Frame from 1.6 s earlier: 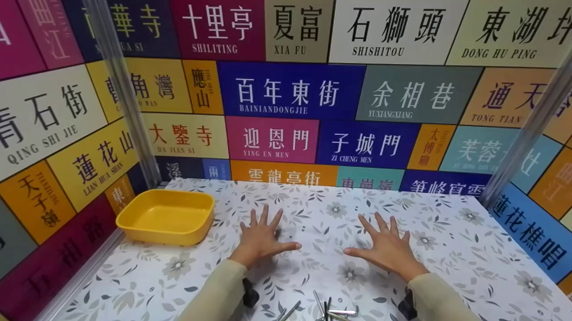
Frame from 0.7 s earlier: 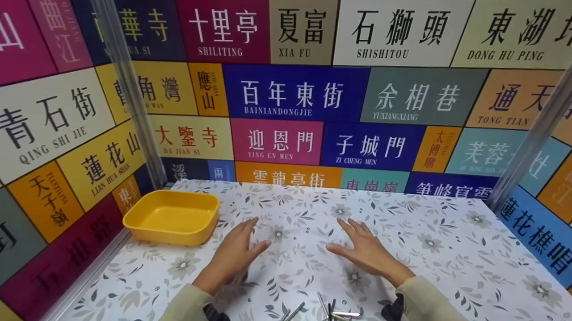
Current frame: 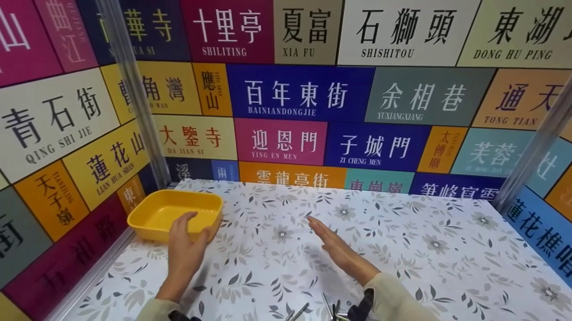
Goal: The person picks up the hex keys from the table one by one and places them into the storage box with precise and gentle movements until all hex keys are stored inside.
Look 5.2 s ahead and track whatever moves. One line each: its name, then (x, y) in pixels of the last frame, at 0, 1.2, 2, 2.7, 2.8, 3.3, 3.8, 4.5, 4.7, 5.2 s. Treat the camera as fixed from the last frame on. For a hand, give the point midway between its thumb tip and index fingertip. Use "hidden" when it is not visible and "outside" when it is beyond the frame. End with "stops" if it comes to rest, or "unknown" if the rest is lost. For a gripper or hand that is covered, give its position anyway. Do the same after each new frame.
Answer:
yellow plastic storage box: (175, 215) (175, 215) (175, 215) (190, 220) (193, 222) (197, 223) (210, 225) (239, 225) (249, 225) (278, 226)
left hand: (208, 216) (125, 219) (135, 217) (153, 219) (157, 220) (162, 224) (171, 222) (199, 218) (210, 217) (241, 216)
right hand: (316, 216) (265, 213) (235, 223) (237, 223) (238, 223) (243, 225) (258, 223) (286, 225) (296, 225) (326, 227)

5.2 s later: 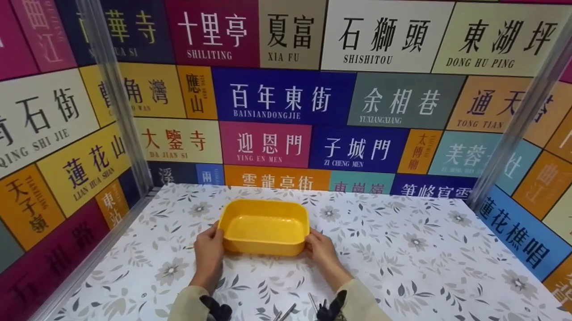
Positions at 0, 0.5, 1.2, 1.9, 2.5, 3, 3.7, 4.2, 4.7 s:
yellow plastic storage box: (265, 227) (296, 228) (299, 229) (305, 230) stops
left hand: (227, 219) (258, 222) (265, 224) stops
right hand: (312, 228) (345, 231) (351, 232) (355, 229) (355, 230) (354, 233) (339, 253) (330, 258) (322, 267)

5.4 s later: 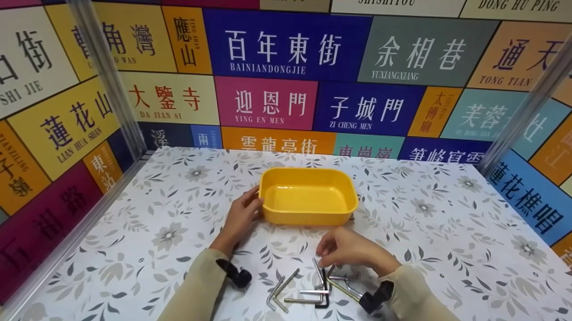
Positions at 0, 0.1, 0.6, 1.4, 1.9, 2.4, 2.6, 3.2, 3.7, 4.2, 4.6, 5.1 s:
small silver hex key: (318, 270) (318, 270) (319, 270) (327, 251) (326, 248) (327, 246) (329, 246) (333, 247) (335, 242) (334, 223) (330, 199) (327, 190)
right hand: (325, 257) (325, 259) (323, 259) (332, 242) (338, 245) (336, 242) (338, 243) (340, 246) (341, 241) (337, 221) (334, 197) (329, 188)

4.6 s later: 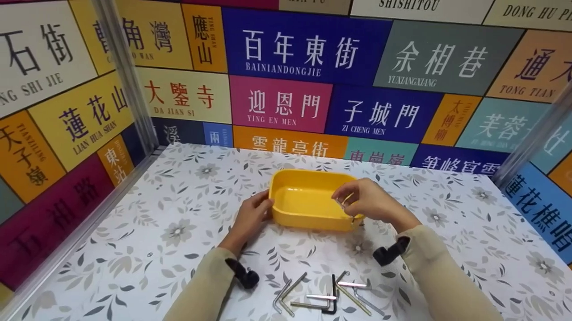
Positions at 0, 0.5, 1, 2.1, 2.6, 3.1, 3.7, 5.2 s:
brass-tinted long hex key: (352, 298) (352, 298) (352, 298) (352, 298) (352, 298) (352, 298) (352, 298) (346, 283)
right hand: (345, 202) (340, 192) (338, 198) (332, 199) (341, 191) (355, 222) (357, 280) (350, 277)

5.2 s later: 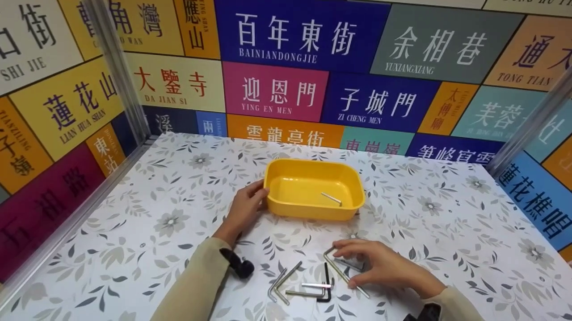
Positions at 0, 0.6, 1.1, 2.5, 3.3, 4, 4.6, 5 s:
shiny silver hex key: (349, 264) (346, 257) (357, 253) (355, 245) (344, 196) (325, 194) (319, 198) (319, 197)
brass-tinted long hex key: (341, 271) (334, 262) stops
right hand: (345, 265) (349, 254) (360, 250) (363, 243) (347, 201) (329, 191) (324, 196) (325, 196)

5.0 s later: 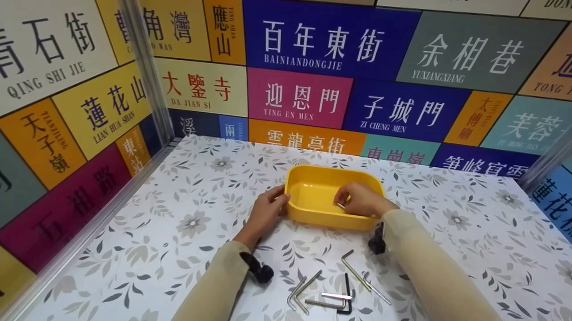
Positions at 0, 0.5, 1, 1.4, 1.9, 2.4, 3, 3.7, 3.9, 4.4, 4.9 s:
shiny silver hex key: (341, 206) (341, 202) (354, 204) stops
gray steel hex key: (379, 292) (379, 292) (379, 292) (379, 292) (379, 292) (379, 292) (367, 276) (363, 271) stops
right hand: (346, 205) (347, 201) (346, 194) (350, 200) (365, 239) (375, 270) (379, 276) (375, 267) stops

